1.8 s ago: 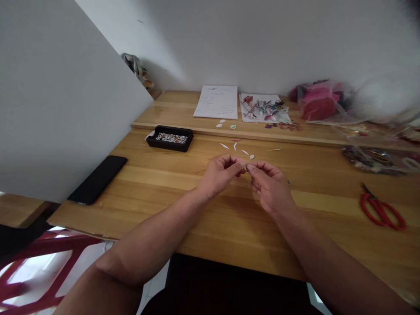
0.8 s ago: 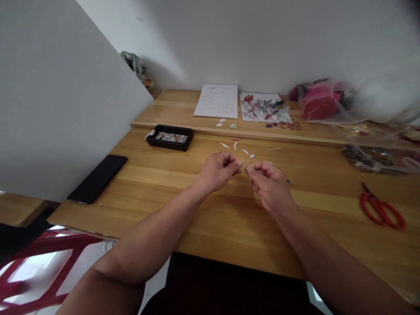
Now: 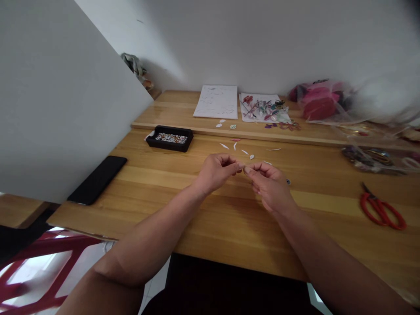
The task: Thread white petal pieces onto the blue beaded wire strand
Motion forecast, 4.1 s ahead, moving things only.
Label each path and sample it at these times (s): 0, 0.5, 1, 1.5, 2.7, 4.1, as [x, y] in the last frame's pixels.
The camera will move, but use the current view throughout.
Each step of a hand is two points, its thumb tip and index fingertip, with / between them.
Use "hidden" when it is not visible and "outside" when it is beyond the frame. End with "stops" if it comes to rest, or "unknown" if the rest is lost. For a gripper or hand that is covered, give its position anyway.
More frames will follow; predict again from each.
right hand: [244, 167]/[248, 171] [247, 167]/[250, 170] [247, 167]/[249, 171] [248, 166]/[248, 166] [248, 165]/[250, 168] [253, 170]/[249, 171]

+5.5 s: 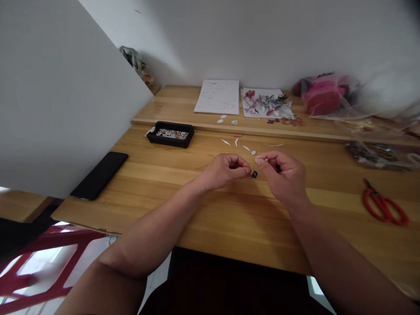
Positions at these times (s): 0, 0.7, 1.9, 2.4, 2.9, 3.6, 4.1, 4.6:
blue beaded wire strand: [253, 173] [245, 158] [246, 162] [255, 172] [245, 157] [253, 172] [246, 158] [250, 170]
left hand: [253, 171]/[248, 172] [243, 155]/[240, 157] [246, 160]/[242, 162] [254, 169]/[249, 171] [245, 154]/[240, 157] [252, 169]/[246, 169] [246, 155]/[240, 157] [249, 167]/[244, 168]
right hand: [257, 159]/[256, 161] [242, 171]/[247, 177] [252, 165]/[253, 170] [253, 159]/[253, 163] [240, 170]/[245, 176] [254, 160]/[254, 163] [240, 171]/[247, 177] [254, 163]/[254, 166]

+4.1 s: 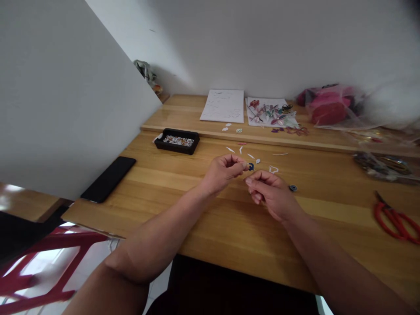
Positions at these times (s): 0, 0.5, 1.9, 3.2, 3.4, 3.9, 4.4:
blue beaded wire strand: [251, 166] [255, 179] [257, 180] [258, 180] [259, 177] [250, 167] [258, 182]
left hand: [250, 164]/[244, 166] [254, 176]/[249, 176] [257, 176]/[250, 176] [258, 178]/[253, 178] [257, 174]/[251, 176] [249, 165]/[245, 166] [256, 180]/[252, 179]
right hand: [245, 180]/[251, 185] [258, 172]/[258, 175] [263, 169]/[262, 171] [260, 169]/[260, 173] [255, 169]/[258, 174] [244, 180]/[251, 187] [258, 171]/[260, 176]

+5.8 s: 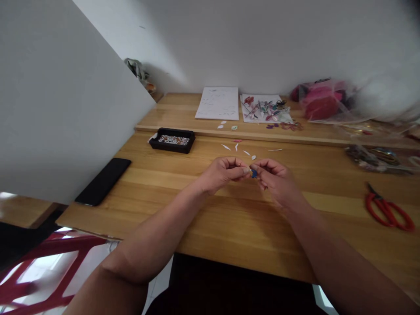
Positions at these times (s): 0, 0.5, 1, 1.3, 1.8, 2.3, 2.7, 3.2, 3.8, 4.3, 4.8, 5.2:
blue beaded wire strand: [254, 172] [245, 165] [254, 178] [250, 167] [250, 174] [250, 167] [247, 168] [253, 174] [246, 169] [253, 174] [246, 168] [254, 178]
left hand: [253, 170]/[247, 172] [244, 162]/[240, 164] [253, 177]/[248, 176] [247, 163]/[243, 166] [249, 172]/[245, 173] [248, 164]/[244, 167] [246, 166]/[242, 167] [252, 172]/[247, 173] [246, 166]/[241, 168] [253, 172]/[247, 173] [245, 165]/[241, 167] [252, 176]/[248, 176]
right hand: [251, 166]/[253, 170] [245, 175]/[251, 180] [252, 166]/[254, 169] [244, 173]/[251, 178] [254, 169]/[257, 175] [243, 175]/[249, 178] [245, 175]/[251, 181] [250, 166]/[254, 170] [249, 171]/[255, 177] [249, 169]/[253, 172] [245, 174]/[251, 179] [253, 167]/[258, 172]

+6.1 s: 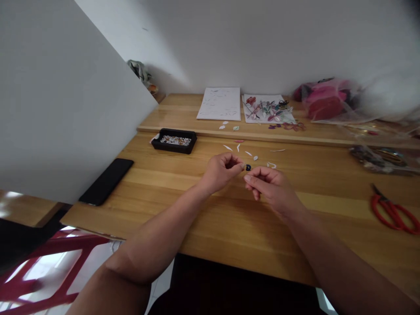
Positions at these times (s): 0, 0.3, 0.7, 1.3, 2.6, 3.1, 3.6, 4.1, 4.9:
blue beaded wire strand: [247, 167] [253, 177] [253, 170] [251, 175] [256, 178] [249, 164] [255, 179] [250, 165] [257, 174]
left hand: [246, 165]/[242, 166] [251, 175]/[248, 175] [251, 167]/[246, 169] [249, 173]/[246, 174] [254, 176]/[250, 176] [247, 162]/[242, 163] [253, 176]/[250, 177] [247, 162]/[243, 164] [255, 172]/[250, 174]
right hand: [244, 176]/[249, 182] [254, 169]/[258, 174] [248, 174]/[253, 177] [253, 171]/[258, 177] [255, 167]/[257, 172] [242, 176]/[247, 181] [255, 168]/[261, 174] [245, 174]/[251, 179] [254, 169]/[258, 173]

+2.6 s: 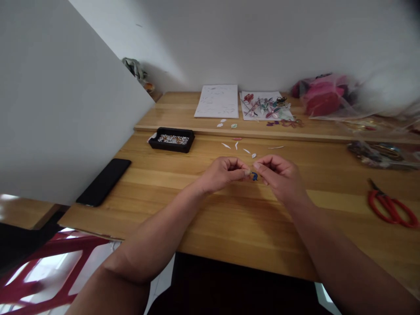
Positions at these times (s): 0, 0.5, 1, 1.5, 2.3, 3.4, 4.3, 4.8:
blue beaded wire strand: [254, 176] [247, 162] [253, 176] [248, 163] [255, 171] [251, 175] [247, 162] [242, 158]
left hand: [252, 174]/[248, 174] [245, 160]/[240, 161] [252, 173]/[249, 175] [245, 160]/[241, 162] [253, 170]/[248, 171] [246, 172]/[246, 173] [245, 158]/[239, 161] [241, 153]/[234, 157]
right hand: [253, 165]/[255, 169] [240, 174]/[245, 179] [253, 166]/[259, 172] [243, 172]/[250, 177] [252, 167]/[256, 171] [248, 169]/[255, 174] [242, 173]/[248, 177] [253, 165]/[257, 156]

